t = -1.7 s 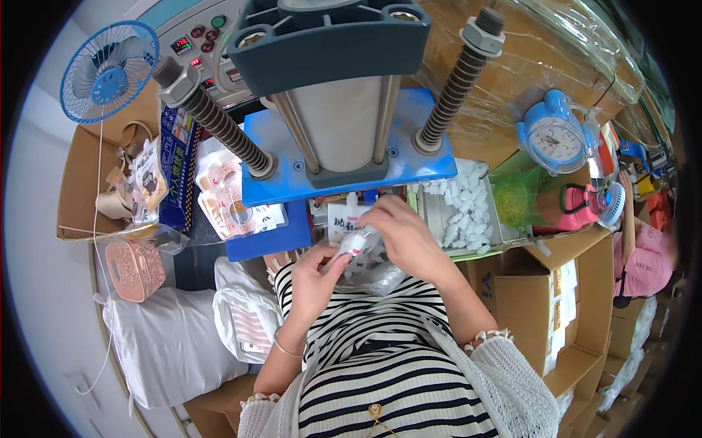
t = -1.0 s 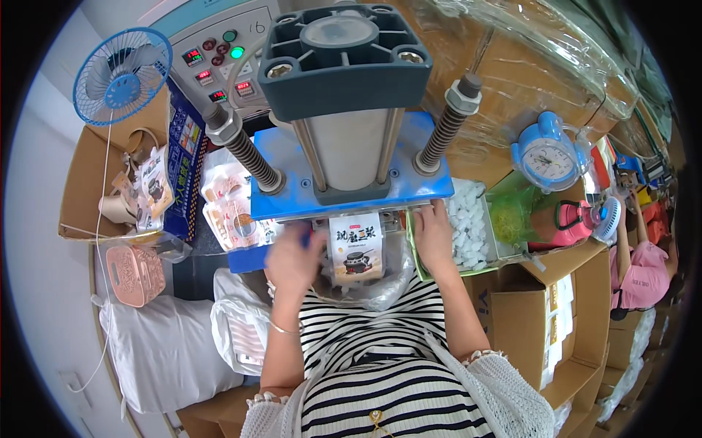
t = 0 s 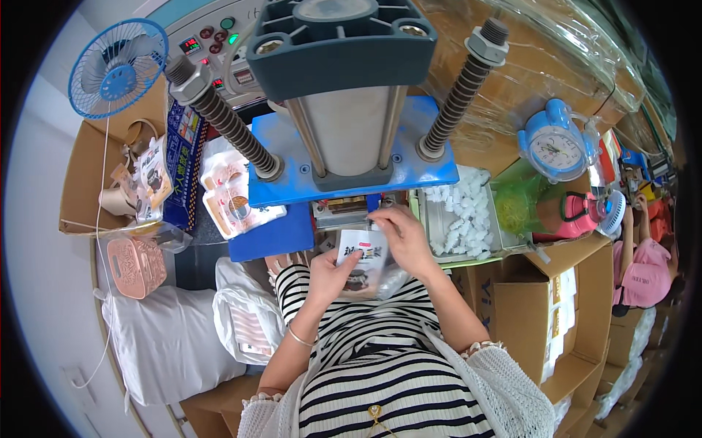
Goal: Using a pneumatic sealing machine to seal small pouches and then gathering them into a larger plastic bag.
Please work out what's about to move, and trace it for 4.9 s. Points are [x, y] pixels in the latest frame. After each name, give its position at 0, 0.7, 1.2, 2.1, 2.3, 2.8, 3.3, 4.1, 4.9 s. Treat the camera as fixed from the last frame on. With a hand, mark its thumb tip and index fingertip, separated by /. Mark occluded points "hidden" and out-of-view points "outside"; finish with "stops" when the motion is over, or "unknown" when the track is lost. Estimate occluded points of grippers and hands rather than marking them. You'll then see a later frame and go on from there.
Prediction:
printed white pouch: [360, 263] [352, 242] [356, 235] hidden hidden hidden hidden hidden hidden
printed white pouch: hidden hidden [279, 236] [365, 256] [357, 255] [357, 239] [352, 236] hidden hidden
printed white pouch: hidden hidden hidden hidden hidden hidden [247, 225] [360, 265] [359, 239]
white plastic spout: hidden hidden [415, 230] [368, 227] [371, 228] hidden hidden hidden hidden
left hand: [359, 255]/[358, 257] [346, 228]/[340, 230] [301, 250]/[293, 247] [363, 253]/[363, 252] [361, 255]/[361, 255] [348, 217]/[349, 226] [305, 234]/[280, 220] [357, 256]/[355, 256] [304, 233]/[278, 220]
right hand: [378, 224]/[372, 219] [435, 245]/[437, 240] [413, 224]/[418, 214] [368, 230]/[367, 219] [373, 229]/[372, 218] [406, 213]/[409, 197] [431, 215]/[432, 205] [362, 230]/[366, 218] [431, 210]/[432, 202]

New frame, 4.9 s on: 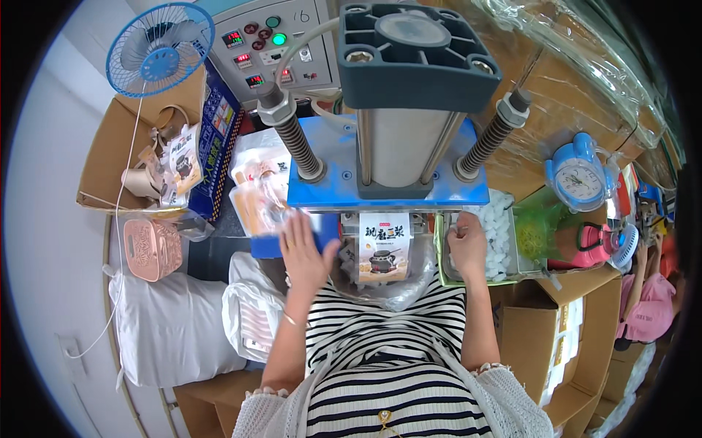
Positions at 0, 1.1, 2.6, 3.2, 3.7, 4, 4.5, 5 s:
printed white pouch: [267, 210] [382, 263] hidden hidden hidden hidden hidden hidden
printed white pouch: hidden hidden [383, 264] [382, 244] [382, 244] hidden hidden hidden
printed white pouch: hidden hidden hidden [290, 229] [369, 266] [386, 265] [384, 244] [386, 241]
white plastic spout: hidden hidden hidden hidden [422, 238] [396, 232] hidden hidden
left hand: [331, 236]/[307, 219] [380, 246]/[382, 247] [377, 251]/[378, 256] [331, 241]/[312, 225] [365, 267]/[358, 269] [384, 260]/[382, 260] [361, 225]/[351, 222] [339, 257]/[333, 249]
right hand: [456, 228]/[458, 220] [423, 232]/[424, 220] [417, 230]/[417, 220] [453, 235]/[458, 220] [429, 240]/[432, 226] [398, 237]/[398, 222] [455, 248]/[458, 239] [442, 237]/[444, 228]

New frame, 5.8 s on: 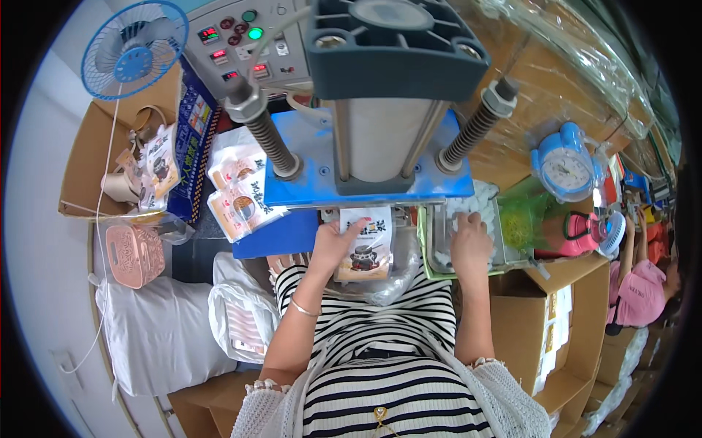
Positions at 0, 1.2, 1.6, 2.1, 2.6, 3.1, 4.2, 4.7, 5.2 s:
printed white pouch: hidden [368, 260] [370, 233] [370, 233] hidden hidden hidden hidden hidden
printed white pouch: hidden hidden [242, 211] [307, 249] [375, 265] [373, 258] [366, 242] [356, 242] [356, 242]
printed white pouch: hidden hidden hidden [246, 208] [246, 208] [246, 208] [246, 208] [236, 211] [281, 245]
white plastic spout: hidden hidden hidden [412, 231] [383, 232] [387, 227] [366, 207] [368, 210] [370, 213]
left hand: [363, 226]/[354, 230] [365, 241]/[365, 247] [324, 223]/[306, 219] [322, 255]/[316, 251] [362, 258]/[361, 259] [358, 257]/[359, 261] [353, 226]/[351, 239] [306, 226]/[276, 205] [310, 252]/[306, 244]
right hand: [456, 230]/[458, 222] [398, 228]/[401, 216] [441, 233]/[442, 223] [415, 233]/[417, 221] [384, 226]/[381, 217] [385, 223]/[385, 216] [418, 225]/[423, 212] [439, 236]/[442, 231] [442, 232]/[447, 223]

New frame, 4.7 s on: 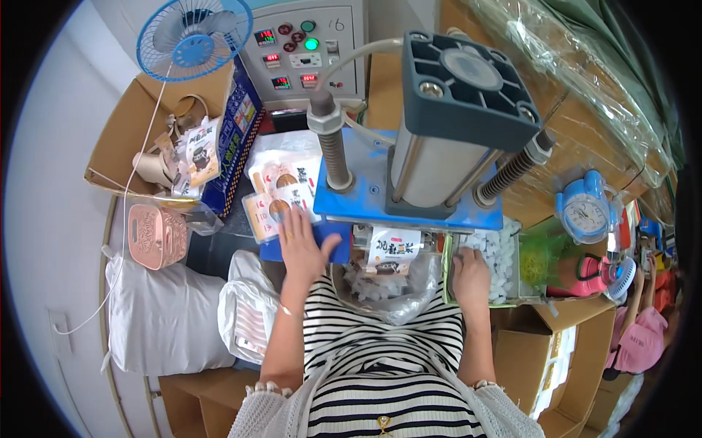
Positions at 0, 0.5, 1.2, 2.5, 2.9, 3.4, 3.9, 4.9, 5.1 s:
clear plastic bag of pouches: [384, 289] [384, 289] [384, 289] [384, 289] [384, 289] [401, 297] [378, 297] [387, 291] [383, 289]
printed white pouch: [276, 211] [315, 251] [393, 276] hidden hidden hidden hidden hidden hidden
white plastic spout: hidden [471, 260] [397, 236] hidden hidden hidden hidden hidden hidden
left hand: [338, 237]/[312, 213] [338, 263]/[336, 254] [387, 259]/[387, 265] [332, 251]/[328, 249] [328, 285]/[329, 284] [346, 349]/[354, 348] [248, 296]/[254, 296] [372, 292]/[372, 287] [373, 284]/[375, 279]
right hand: [461, 264]/[465, 260] [464, 261]/[469, 253] [424, 253]/[425, 246] [442, 256]/[446, 250] [441, 296]/[444, 289] [361, 325]/[351, 314] [446, 338]/[445, 335] [383, 268]/[375, 276] [379, 274]/[373, 280]

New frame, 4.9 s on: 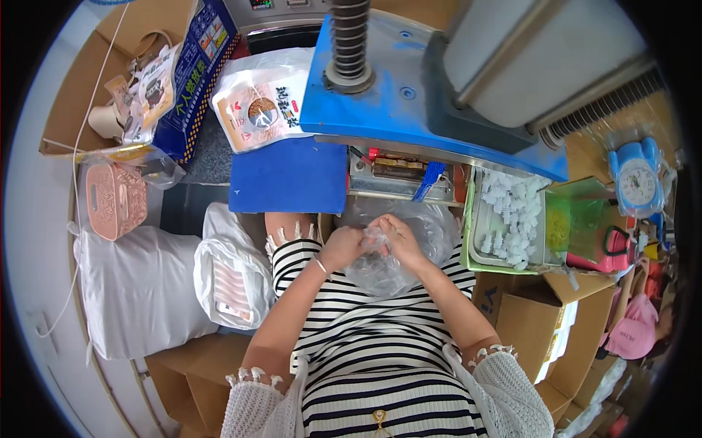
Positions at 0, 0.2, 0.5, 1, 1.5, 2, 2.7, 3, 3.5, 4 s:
left hand: [367, 247]/[366, 242] [368, 238]/[371, 232] [368, 237]/[369, 231] [378, 245]/[379, 245] [363, 211]/[366, 226] [361, 215]/[357, 226] [361, 216]/[358, 219] [360, 217]/[360, 220] [374, 216]/[377, 227] [362, 225]/[363, 227]
right hand: [382, 219]/[372, 228] [377, 227]/[369, 234] [366, 245]/[361, 240] [378, 234]/[372, 226] [377, 230]/[377, 218] [364, 230]/[372, 238] [359, 236]/[355, 230] [371, 220]/[366, 221] [382, 224]/[382, 222] [378, 243]/[376, 244]

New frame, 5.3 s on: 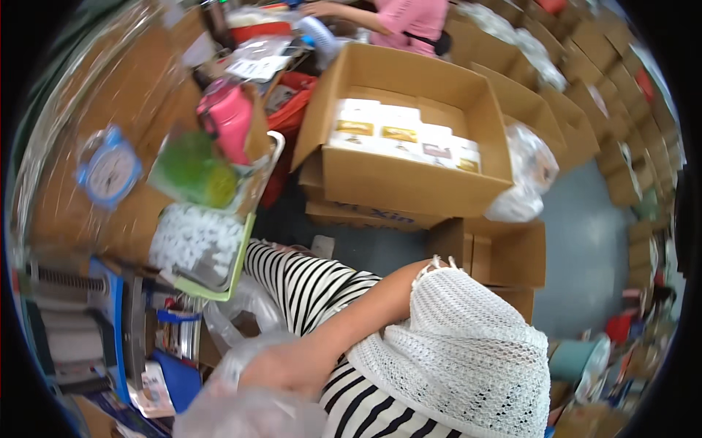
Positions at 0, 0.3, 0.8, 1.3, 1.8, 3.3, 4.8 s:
clear plastic bag of pouches: [252, 405] [443, 228] [461, 276] hidden hidden hidden hidden
empty clear plastic bag: [241, 312] [241, 312] [241, 312] [253, 314] [239, 322] [253, 331] [255, 330]
left hand: [306, 362]/[300, 352] [352, 390]/[361, 412] [244, 355]/[239, 349] [237, 308]/[229, 308] [234, 322]/[228, 327] [244, 338]/[246, 337] [251, 380]/[237, 382]
right hand: [288, 415]/[263, 406] [500, 261]/[477, 224] [393, 265]/[386, 255] [253, 272]/[247, 267] [251, 305]/[249, 301] [238, 314]/[242, 317] [272, 257]/[263, 245]

